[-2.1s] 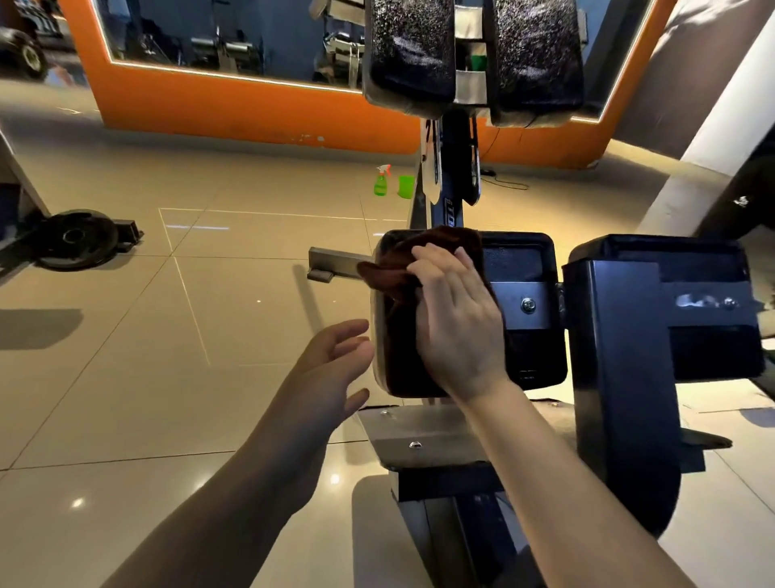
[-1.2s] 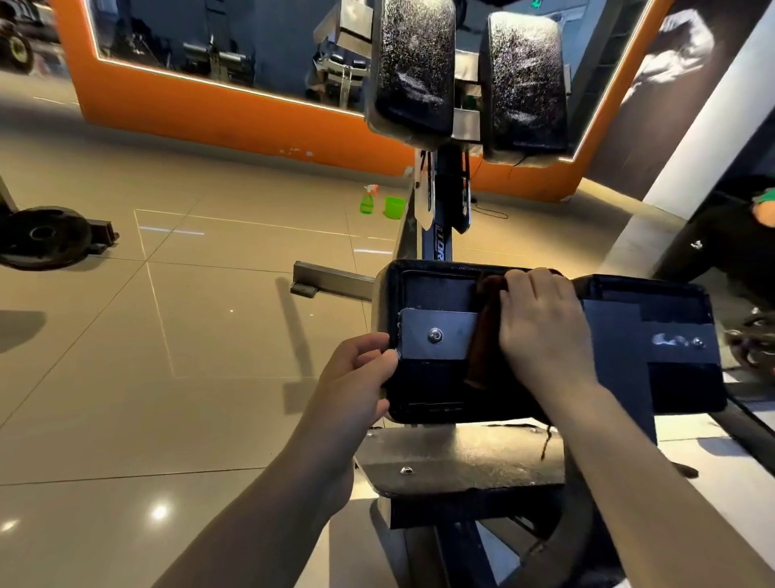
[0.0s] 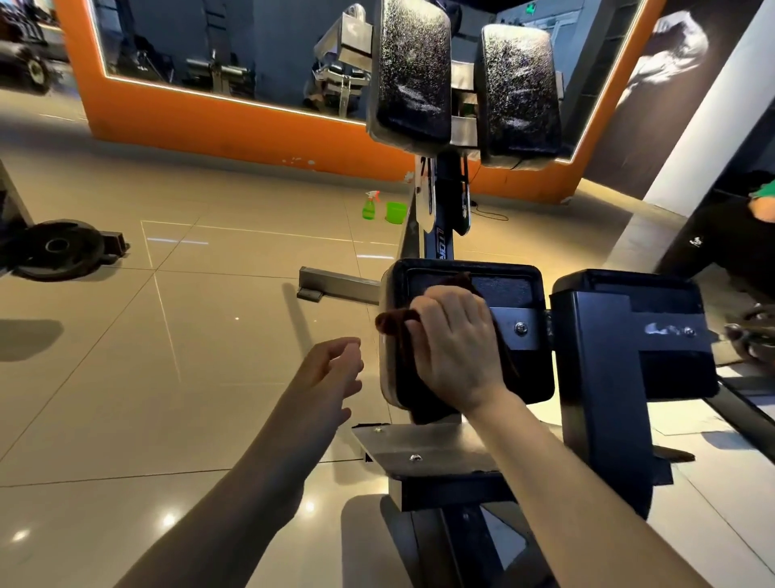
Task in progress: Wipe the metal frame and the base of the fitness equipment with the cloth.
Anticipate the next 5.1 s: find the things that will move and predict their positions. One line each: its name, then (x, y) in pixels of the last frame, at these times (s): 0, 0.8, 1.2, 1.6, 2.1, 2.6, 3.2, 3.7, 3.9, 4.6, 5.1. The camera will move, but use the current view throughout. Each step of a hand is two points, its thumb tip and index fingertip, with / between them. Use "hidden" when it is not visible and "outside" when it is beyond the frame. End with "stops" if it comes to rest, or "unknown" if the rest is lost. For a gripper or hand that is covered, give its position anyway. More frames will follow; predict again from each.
dark brown cloth: (421, 339) (421, 339) (497, 360) (421, 449) (464, 535) outside outside (415, 434) (415, 465) (379, 393) (285, 359)
left hand: (353, 343)/(364, 345) (355, 365)/(357, 358) (339, 383)/(348, 372) (454, 446)/(441, 389) (484, 496)/(488, 471) outside outside (394, 386)/(427, 381) (422, 372)/(443, 368) (387, 364)/(410, 339) (338, 345)/(332, 340)
right hand: (409, 312)/(417, 306) (405, 334)/(408, 323) (513, 331)/(516, 330) (484, 404)/(468, 395) (512, 481)/(492, 464) outside/(442, 536) (391, 580)/(391, 479) (459, 390)/(470, 382) (472, 427)/(485, 420) (443, 417)/(444, 392) (305, 378)/(299, 370)

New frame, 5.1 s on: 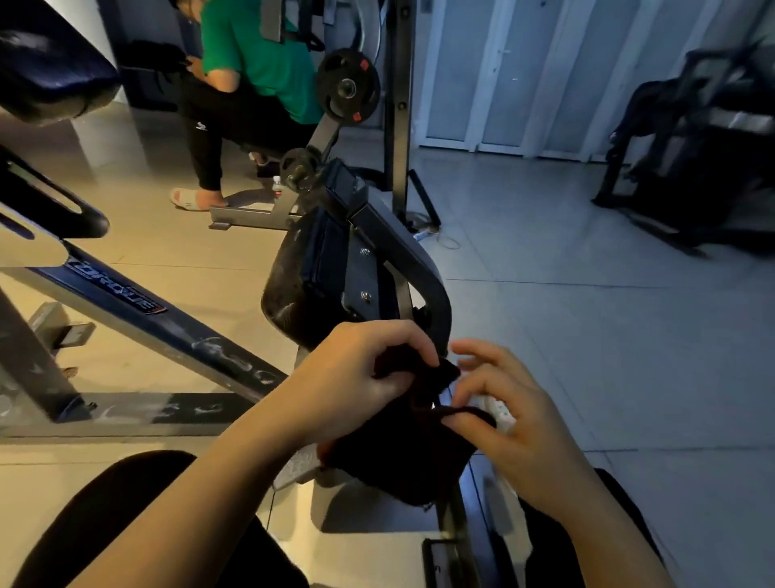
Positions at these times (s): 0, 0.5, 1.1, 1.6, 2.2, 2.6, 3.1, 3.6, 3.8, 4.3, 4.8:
dark brown cloth: (406, 439) (332, 462) (255, 281) (304, 242) (285, 246) (310, 251) (274, 248) (304, 260) (288, 257) (300, 267) (275, 274)
left hand: (415, 370)/(446, 358) (294, 350)/(297, 346) (210, 220)/(197, 188) (315, 234)/(307, 201) (299, 246)/(295, 205) (315, 206)/(310, 189) (304, 260)/(306, 224) (316, 221)/(314, 204) (300, 249)/(296, 218) (322, 208)/(325, 203) (307, 286)/(285, 239)
right hand: (439, 413)/(448, 408) (377, 366)/(372, 372) (242, 194)/(241, 187) (338, 187)/(329, 187) (342, 234)/(340, 223) (345, 238)/(341, 220) (345, 241)/(349, 216) (341, 240)/(352, 216) stops

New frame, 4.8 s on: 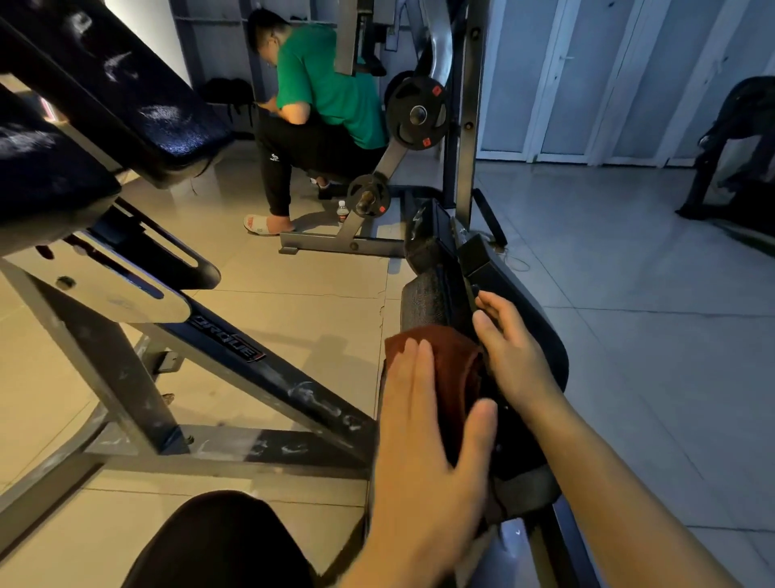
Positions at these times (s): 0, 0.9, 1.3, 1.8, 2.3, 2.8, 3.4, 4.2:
dark brown cloth: (438, 376) (458, 408) (449, 393) (447, 407) (456, 423) (470, 438) (479, 450) (470, 439)
left hand: (495, 406)/(437, 326) (445, 403)/(423, 357) (398, 350)/(409, 333) (435, 404)/(415, 361) (469, 434)/(417, 403) (491, 436)/(412, 406) (510, 452)/(421, 428) (511, 457)/(458, 429)

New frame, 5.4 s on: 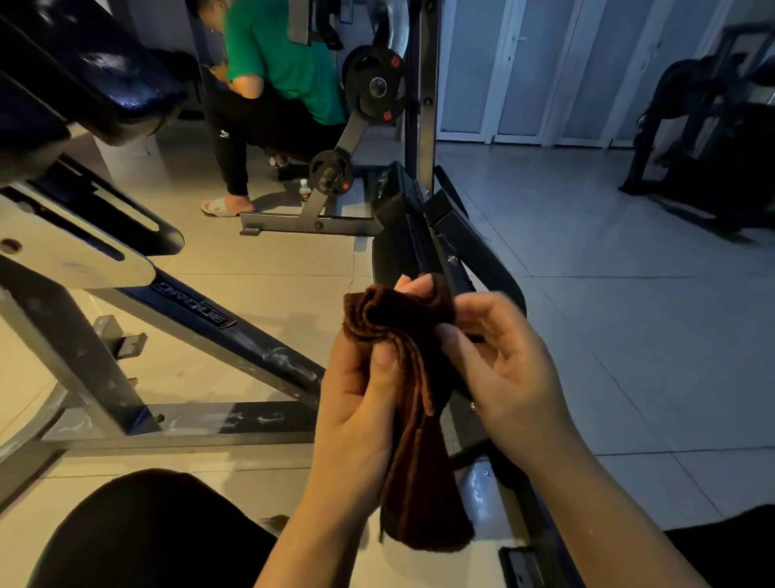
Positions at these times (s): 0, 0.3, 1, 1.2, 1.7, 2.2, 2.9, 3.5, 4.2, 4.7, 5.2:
dark brown cloth: (414, 400) (419, 399) (392, 316) (421, 348) (391, 309) (433, 358) (422, 356) (424, 363) (403, 351) (401, 353) (441, 379)
left hand: (419, 359)/(429, 301) (416, 340)/(420, 291) (355, 302)/(368, 282) (356, 285)/(378, 271) (353, 302)/(375, 290) (347, 309)/(381, 291) (352, 307)/(392, 300) (357, 311)/(391, 297) (353, 311)/(387, 292) (355, 314)/(380, 288) (353, 318)/(376, 285)
right hand: (440, 328)/(435, 307) (441, 302)/(444, 288) (379, 297)/(406, 252) (419, 351)/(460, 304) (379, 295)/(413, 248) (433, 317)/(441, 300) (396, 315)/(411, 304) (403, 319)/(406, 290) (380, 288)/(378, 270) (380, 287)/(377, 256) (451, 321)/(458, 293)

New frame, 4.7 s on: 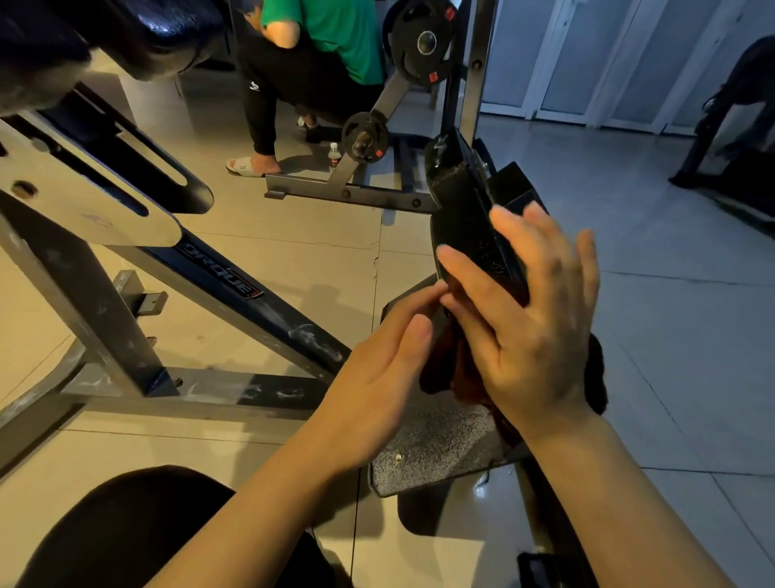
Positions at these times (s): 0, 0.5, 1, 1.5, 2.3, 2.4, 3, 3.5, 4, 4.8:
dark brown cloth: (478, 364) (520, 398) (464, 306) (483, 320) (473, 252) (472, 240) (499, 275) (471, 240) (475, 260) (505, 295)
left hand: (433, 313)/(455, 280) (430, 317)/(453, 276) (442, 294)/(446, 282) (398, 217)/(412, 210) (474, 199)/(470, 181) (477, 184)/(468, 174) (506, 258)/(494, 208) (473, 189)/(479, 180) (480, 219)/(493, 184) (509, 288)/(513, 241)
right hand: (457, 279)/(458, 239) (541, 329)/(550, 294) (498, 205)/(485, 192) (479, 224)/(514, 233) (552, 253)/(528, 243) (552, 256)/(520, 245) (551, 265)/(530, 242) (540, 267)/(529, 244) (552, 275)/(535, 249) (548, 276)/(525, 259)

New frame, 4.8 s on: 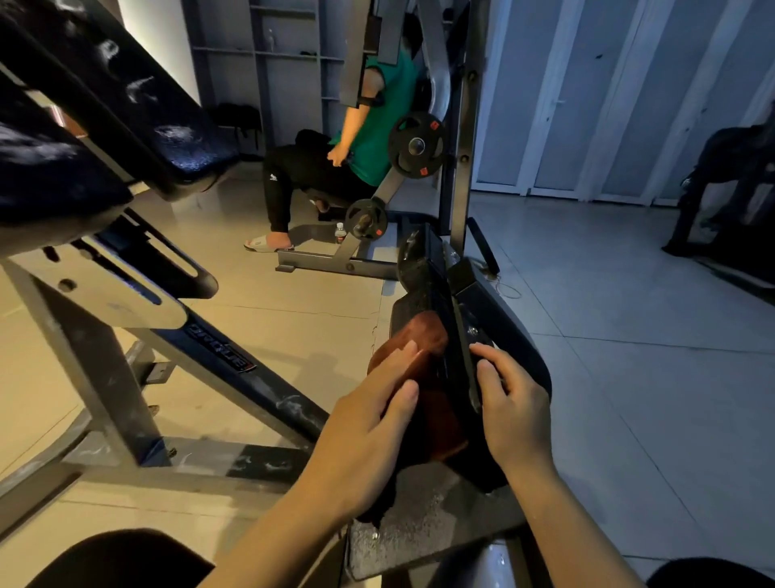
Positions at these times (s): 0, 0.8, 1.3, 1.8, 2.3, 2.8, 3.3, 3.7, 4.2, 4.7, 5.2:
dark brown cloth: (421, 382) (415, 325) (441, 452) (390, 466) (346, 470) (313, 437) (383, 421) (391, 367) (371, 416) (416, 379) (367, 358)
left hand: (420, 377)/(430, 337) (409, 292)/(421, 279) (423, 384)/(435, 384) (381, 416)/(403, 396) (350, 430)/(377, 421) (299, 443)/(309, 423) (385, 405)/(394, 389) (379, 322)/(421, 323) (370, 409)/(400, 378) (409, 357)/(448, 357) (342, 335)/(414, 323)
right hand: (484, 359)/(467, 343) (491, 364)/(470, 350) (381, 332)/(391, 308) (396, 343)/(403, 325) (360, 421)/(367, 414) (306, 391)/(325, 396) (362, 328)/(373, 310) (371, 328)/(383, 306) (383, 314)/(403, 300) (398, 315)/(410, 309) (393, 317)/(410, 312)

